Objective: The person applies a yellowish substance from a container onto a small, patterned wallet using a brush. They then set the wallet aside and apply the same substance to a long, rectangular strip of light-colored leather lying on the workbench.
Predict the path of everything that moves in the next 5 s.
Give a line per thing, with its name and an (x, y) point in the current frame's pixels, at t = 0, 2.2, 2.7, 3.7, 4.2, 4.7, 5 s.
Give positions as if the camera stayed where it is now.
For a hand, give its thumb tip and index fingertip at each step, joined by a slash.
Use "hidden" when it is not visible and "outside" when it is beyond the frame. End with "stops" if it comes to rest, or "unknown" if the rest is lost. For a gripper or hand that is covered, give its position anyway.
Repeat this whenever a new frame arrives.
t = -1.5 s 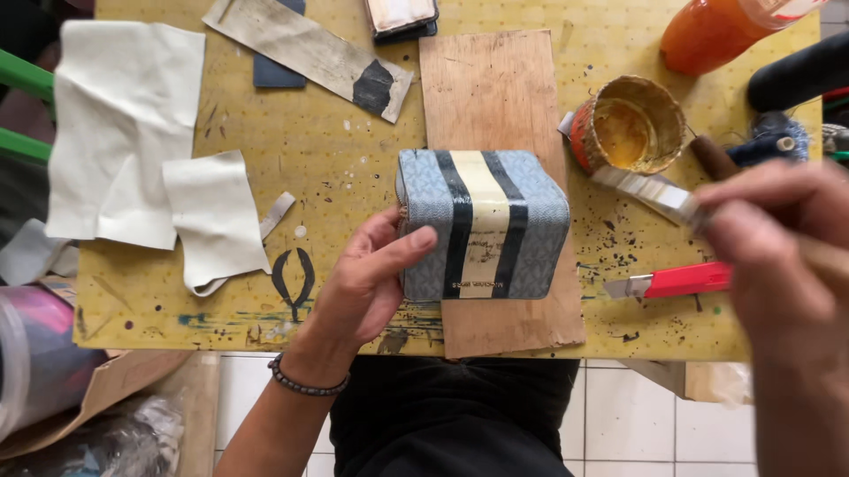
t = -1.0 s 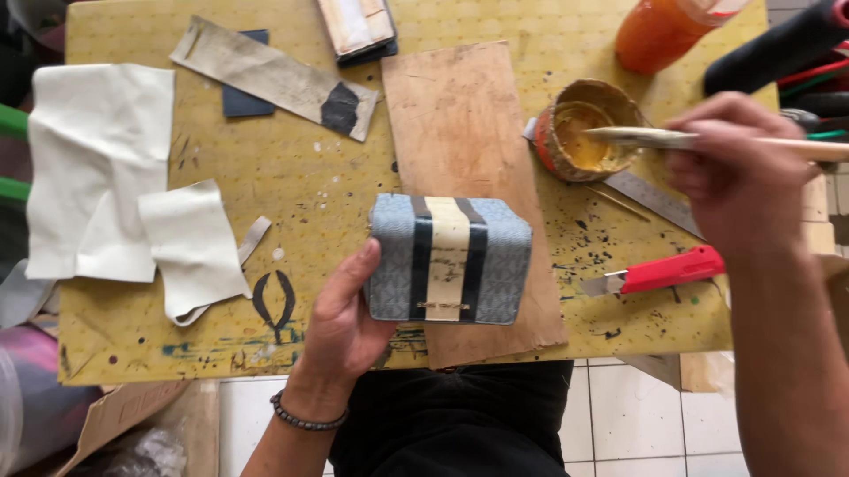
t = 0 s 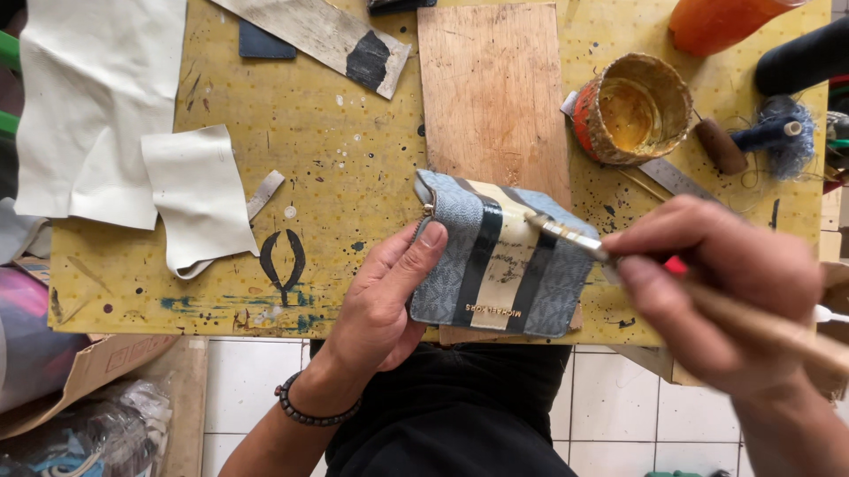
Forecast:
blue patterned wallet with stripes: (501, 254) (471, 296) (476, 303) (427, 253) (474, 256) (471, 239) (470, 240)
wooden-handled brush: (677, 281) (602, 321) (594, 336) (752, 155) (721, 120) (682, 331) (615, 368)
left hand: (434, 234)/(460, 222) (406, 215)/(434, 273) (427, 218)/(444, 270) (331, 228)/(360, 211) (388, 297)/(419, 251) (456, 322)/(415, 239) (465, 330)/(412, 250)
right hand: (628, 264)/(613, 258) (584, 326)/(564, 313) (548, 336)/(540, 335) (697, 122)/(695, 125) (742, 135)/(727, 128) (708, 324)/(697, 315) (602, 347)/(599, 329)

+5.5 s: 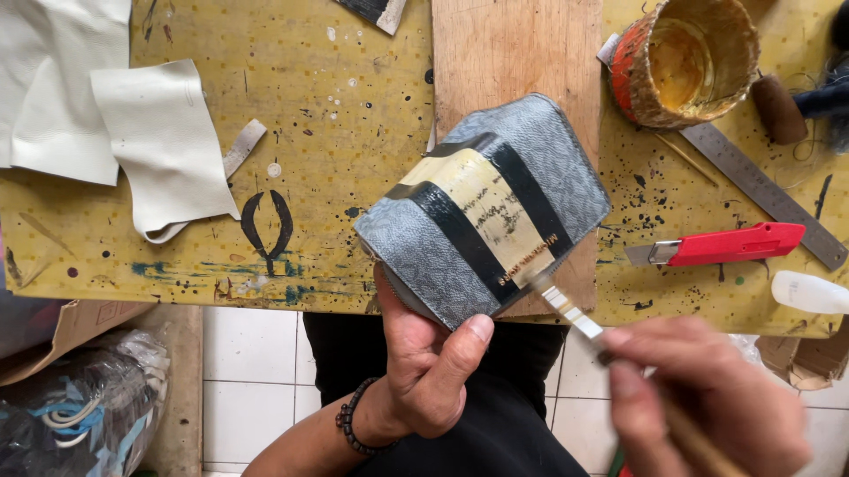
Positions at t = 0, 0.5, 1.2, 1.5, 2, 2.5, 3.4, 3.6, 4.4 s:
blue patterned wallet with stripes: (484, 209) (483, 214) (496, 237) (479, 223) (470, 230) (547, 17) (516, 21) (511, 24) (301, 106)
wooden-handled brush: (637, 384) (660, 360) (690, 327) (685, 327) (663, 328) outside (737, 65) (732, 64) (727, 51)
left hand: (476, 322)/(406, 227) (477, 323)/(408, 231) (466, 340)/(409, 246) (468, 335)/(486, 305) (447, 344)/(444, 337) (454, 113)/(493, 16) (447, 138)/(413, 63) (444, 98)/(425, 44) (213, 157)/(203, 120)
right hand: (630, 353)/(626, 336) (638, 329)/(638, 318) (659, 313)/(647, 289) (650, 316)/(633, 291) (634, 333)/(614, 316) outside (640, 183)/(747, 2) (659, 172)/(739, 26) (698, 110)/(736, 47)

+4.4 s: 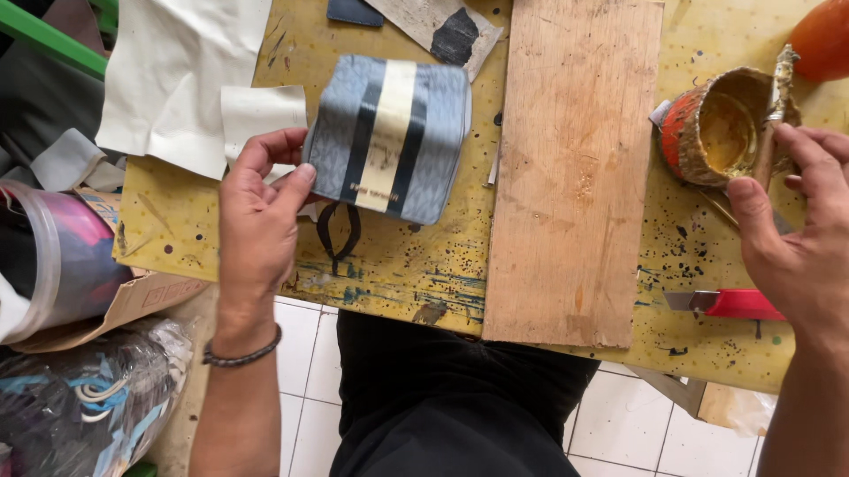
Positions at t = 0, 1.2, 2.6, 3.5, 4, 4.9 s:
blue patterned wallet with stripes: (390, 136) (425, 121) stops
wooden-handled brush: (771, 130) (684, 121) (755, 111) stops
orange glue can: (724, 127) (671, 107) (744, 97) stops
left hand: (315, 169)/(314, 140) (382, 182)/(349, 135) (526, 302)/(523, 285) (539, 302)/(539, 290) (526, 281)/(528, 291) (341, 87)/(326, 64)
right hand: (742, 177)/(779, 128) (661, 162)/(693, 151) (666, 218)/(717, 182) (551, 274)/(561, 250) (543, 280)/(554, 259) (552, 263)/(551, 250)

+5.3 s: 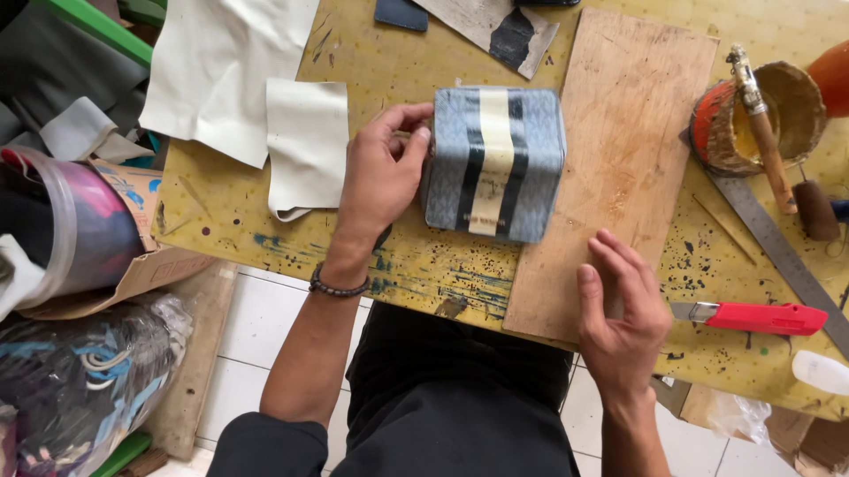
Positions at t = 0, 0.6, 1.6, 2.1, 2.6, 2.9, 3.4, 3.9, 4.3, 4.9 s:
blue patterned wallet with stripes: (495, 162) (497, 161) (573, 239) (582, 238) (593, 244) (586, 250) (585, 260) (589, 261) stops
left hand: (426, 126)/(433, 107) (452, 101)/(446, 94) (549, 162)/(550, 161) (545, 147)/(552, 150) (563, 186)/(551, 151) (581, 197)/(562, 156) (601, 195)/(577, 153) (609, 195)/(578, 157) (612, 198)/(583, 162) (587, 191)/(574, 163)
right hand: (584, 265)/(593, 242) (599, 263)/(606, 241) (657, 213)/(646, 224) (661, 209)/(650, 213) (671, 212)/(685, 201) (622, 184)/(623, 188) (640, 184)/(633, 195) (640, 186)/(637, 181) (638, 188)/(636, 185) (702, 188)/(692, 205)

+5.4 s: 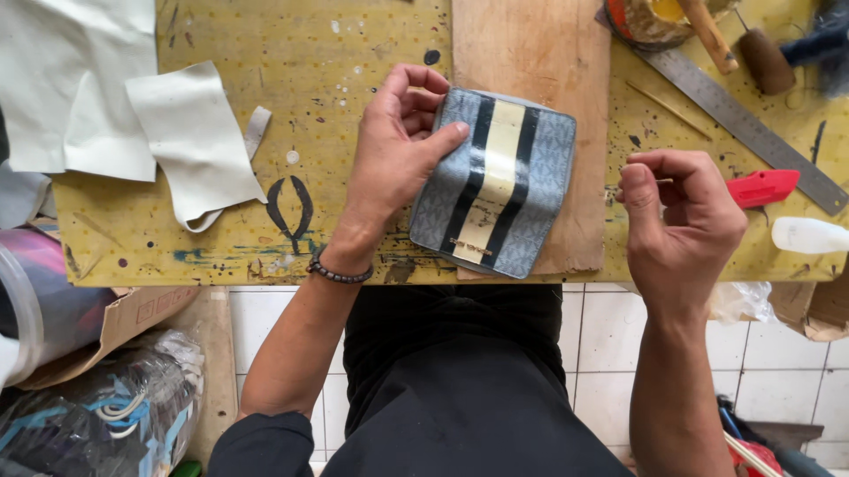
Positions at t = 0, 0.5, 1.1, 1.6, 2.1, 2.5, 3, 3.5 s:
left hand: (465, 126)/(446, 92) (429, 144)/(415, 128) (515, 328)/(501, 249) (515, 389)/(510, 303) (522, 406)/(512, 317) (515, 408)/(511, 329) (511, 415)/(523, 402) (491, 401)/(524, 393)
right hand: (632, 162)/(635, 165) (662, 193)/(676, 180) (547, 321)/(539, 294) (549, 332)/(556, 332) (583, 332)/(573, 333) (579, 334)/(567, 358) (553, 337)/(549, 340) (558, 342)/(543, 352)

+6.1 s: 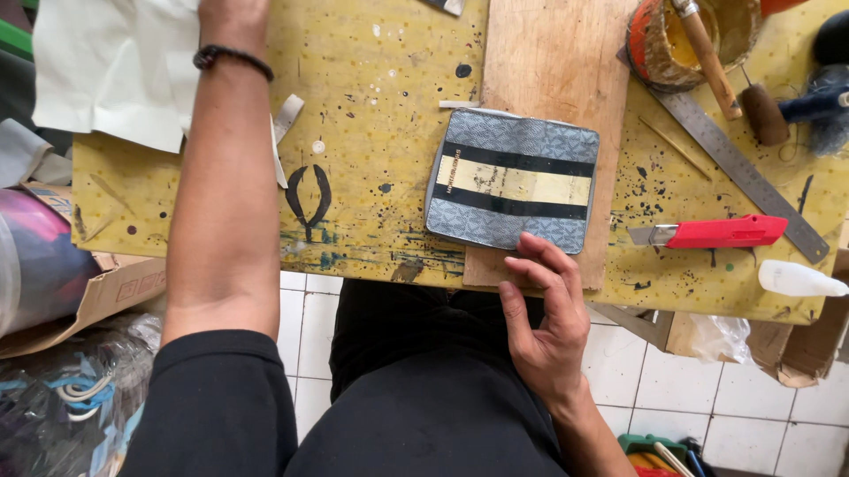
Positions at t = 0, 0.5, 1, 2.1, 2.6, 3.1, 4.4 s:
blue patterned wallet with stripes: (512, 182) (512, 182) (512, 182) (460, 185) (363, 126) (368, 137) (368, 137)
wooden-handled brush: (704, 53) (704, 53) (704, 53) (704, 53) (704, 53) (704, 53) (740, 109)
long cream leather strip with black patch: (444, 5) (490, 39) (672, 172) (718, 198) (624, 145) (556, 144) (548, 131)
right hand: (510, 284)/(511, 264) (558, 256)/(566, 235) (603, 212)/(639, 209) (751, 191)/(746, 181) (655, 120)/(649, 114) (570, 124)/(587, 81) (672, 124)/(686, 106)

